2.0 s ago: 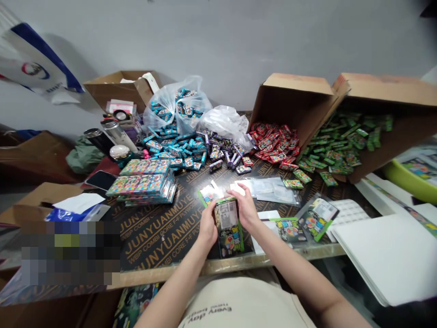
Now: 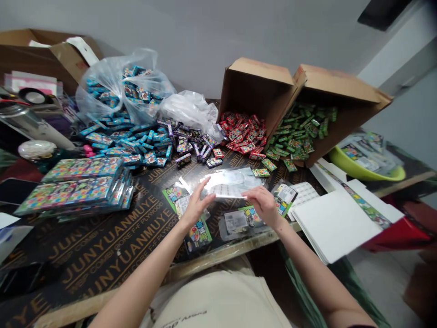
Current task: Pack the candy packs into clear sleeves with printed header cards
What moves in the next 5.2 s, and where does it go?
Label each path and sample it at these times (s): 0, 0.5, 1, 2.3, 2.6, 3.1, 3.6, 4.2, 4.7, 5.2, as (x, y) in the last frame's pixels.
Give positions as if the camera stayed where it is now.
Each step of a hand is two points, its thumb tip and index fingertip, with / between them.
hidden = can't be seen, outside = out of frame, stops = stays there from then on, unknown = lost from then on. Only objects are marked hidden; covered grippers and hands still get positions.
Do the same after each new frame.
white sticker sheet: (229, 187) (227, 225) (214, 196) (226, 190) (221, 194) (215, 200) (221, 222) (201, 213) (237, 222) (236, 226)
clear sleeve with printed header card: (243, 220) (243, 220) (243, 220) (243, 220) (243, 220) (243, 220) (243, 222) (243, 224) (255, 218) (257, 218)
left hand: (215, 193)/(214, 179) (210, 196)/(227, 206) (205, 199)/(207, 197) (207, 203)/(185, 180) (209, 203)/(194, 183) (206, 206)/(205, 199) (208, 211)/(204, 211) (190, 207)/(185, 208) (231, 214)/(229, 214) (226, 216)/(226, 209)
right hand: (248, 200)/(244, 200) (236, 192)/(236, 193) (242, 185)/(244, 177) (234, 199)/(227, 191) (234, 195)/(233, 185) (230, 203)/(227, 195) (230, 205)/(231, 209) (245, 219)/(247, 212) (251, 211)/(253, 207) (234, 209)/(233, 208)

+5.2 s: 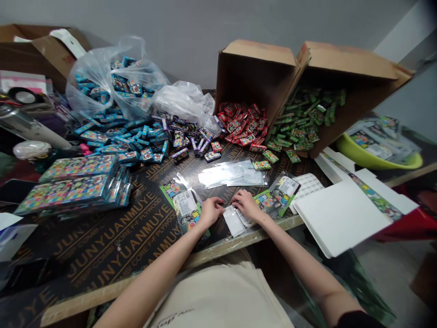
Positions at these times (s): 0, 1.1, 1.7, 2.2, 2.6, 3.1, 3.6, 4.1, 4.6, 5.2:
clear sleeve with printed header card: (188, 211) (198, 228) (192, 224) (191, 229) (191, 230) (190, 232) (163, 196) (169, 228) (155, 248) (147, 255)
white sticker sheet: (234, 220) (215, 228) stops
left hand: (223, 211)/(224, 204) (204, 198)/(204, 190) (182, 201)/(182, 196) (185, 206)/(189, 207) (186, 206)/(190, 205) (192, 202)/(187, 207) (138, 194)/(139, 190) (170, 218)/(160, 199) (168, 216)/(172, 211) (163, 218)/(169, 217)
right hand: (232, 203)/(231, 202) (233, 202)/(236, 188) (200, 181)/(201, 162) (193, 189)/(193, 169) (189, 199)/(184, 177) (189, 199)/(186, 179) (210, 183)/(218, 171) (191, 206)/(195, 177) (181, 206)/(179, 189) (167, 197)/(170, 194)

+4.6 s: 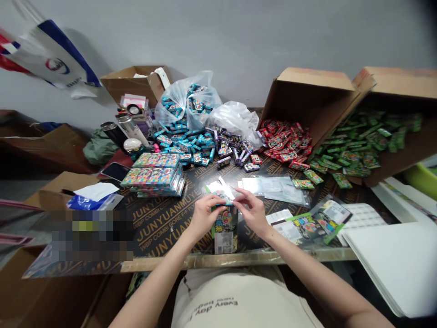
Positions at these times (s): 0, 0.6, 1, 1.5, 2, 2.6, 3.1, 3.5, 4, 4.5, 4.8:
clear sleeve with printed header card: (225, 228) (220, 230) (217, 231) (215, 227) (158, 211) (155, 203) stops
clear sleeve with printed header card: (216, 190) (216, 190) (216, 190) (216, 190) (220, 200) (220, 200) (221, 218) (218, 221) (217, 219) (218, 206) (232, 207)
left hand: (225, 208)/(228, 204) (221, 208)/(226, 209) (219, 210)/(221, 210) (224, 213)/(219, 202) (169, 220)/(179, 211) (215, 194)/(209, 190) (224, 213)/(227, 212) (223, 213)/(232, 208) (223, 207)/(225, 204) (215, 195)/(218, 200) (230, 213)/(229, 209)
right hand: (236, 202)/(235, 188) (231, 191)/(231, 190) (219, 204)/(225, 207) (223, 201)/(227, 193) (232, 205)/(230, 202) (219, 202)/(222, 185) (223, 205)/(227, 189) (229, 197)/(235, 196) (230, 191)/(232, 174) (227, 215)/(222, 207) (236, 201)/(232, 194)

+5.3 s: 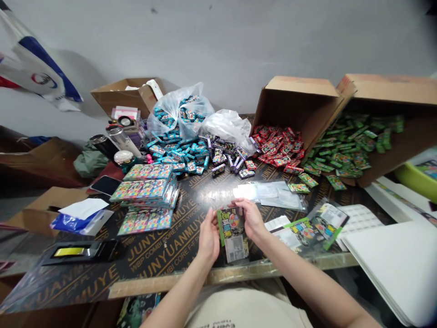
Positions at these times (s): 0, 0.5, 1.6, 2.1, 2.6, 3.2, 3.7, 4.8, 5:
clear sleeve with printed header card: (233, 234) (235, 239) (234, 237) (213, 230) stops
purple candy pack: hidden (248, 172) (248, 172) (243, 172) (228, 216) (231, 206) (236, 190) hidden hidden
blue candy pack: hidden hidden hidden hidden hidden hidden (215, 195) (224, 223) (227, 219)
blue candy pack: hidden hidden hidden hidden hidden hidden (207, 187) (210, 202) (210, 202)
left hand: (218, 212)/(224, 211) (231, 214)/(231, 213) (229, 215)/(229, 215) (191, 226)/(186, 220) (226, 212)/(226, 218) (200, 174)/(196, 162) (213, 198)/(214, 193) (222, 212)/(217, 198) (224, 216)/(227, 211)
right hand: (236, 204)/(235, 202) (241, 212)/(236, 210) (243, 208)/(237, 204) (238, 177)/(247, 165) (234, 232)/(235, 198) (233, 217)/(232, 194) (234, 198)/(234, 181) (225, 238)/(219, 206) (228, 237)/(233, 194)

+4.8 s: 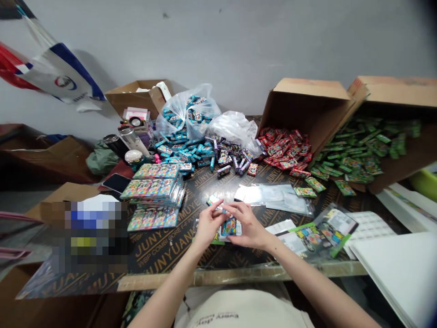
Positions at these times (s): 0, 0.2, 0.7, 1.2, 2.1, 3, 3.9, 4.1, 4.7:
clear sleeve with printed header card: (218, 234) (218, 234) (222, 235) (218, 229) (213, 219) (196, 231) (216, 230) (220, 228) (205, 235)
blue candy pack: (230, 225) (233, 220) (252, 220) hidden hidden hidden hidden hidden hidden
red candy pack: (253, 169) (253, 169) (253, 169) (253, 169) (253, 169) (236, 244) (234, 226) hidden hidden
green candy pack: (305, 192) (305, 192) (305, 192) (305, 192) (305, 192) (305, 192) (305, 192) (305, 192) (256, 205)
left hand: (228, 214)/(223, 200) (230, 218)/(233, 213) (230, 251)/(234, 218) (226, 242)/(218, 206) (220, 230)/(212, 199) (232, 249)/(233, 241) (223, 243)/(219, 211) (226, 237)/(221, 207) (247, 216)/(243, 209)
right hand: (230, 239)/(225, 207) (233, 238)/(239, 197) (255, 232)/(254, 209) (243, 236)/(246, 207) (236, 229)/(234, 198) (247, 234)/(228, 217) (237, 243)/(237, 208) (242, 226)/(240, 204) (252, 212)/(261, 186)

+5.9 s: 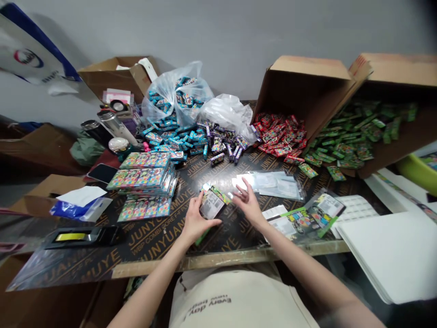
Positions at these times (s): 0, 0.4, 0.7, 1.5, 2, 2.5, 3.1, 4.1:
clear sleeve with printed header card: (208, 211) (230, 219) (229, 224) (236, 225) (238, 223) (235, 226) (232, 231) (202, 224)
left hand: (218, 218)/(206, 191) (218, 197)/(223, 200) (220, 200)/(219, 194) (230, 206)/(230, 207) (228, 202)/(231, 205) (229, 205)/(236, 204) (231, 208)/(227, 212) (222, 235)/(228, 218)
right hand: (234, 199)/(239, 180) (238, 188)/(243, 179) (236, 195)/(236, 191) (242, 205)/(240, 204) (277, 207)/(276, 207) (267, 196)/(267, 198) (229, 203)/(232, 204) (266, 210)/(267, 208)

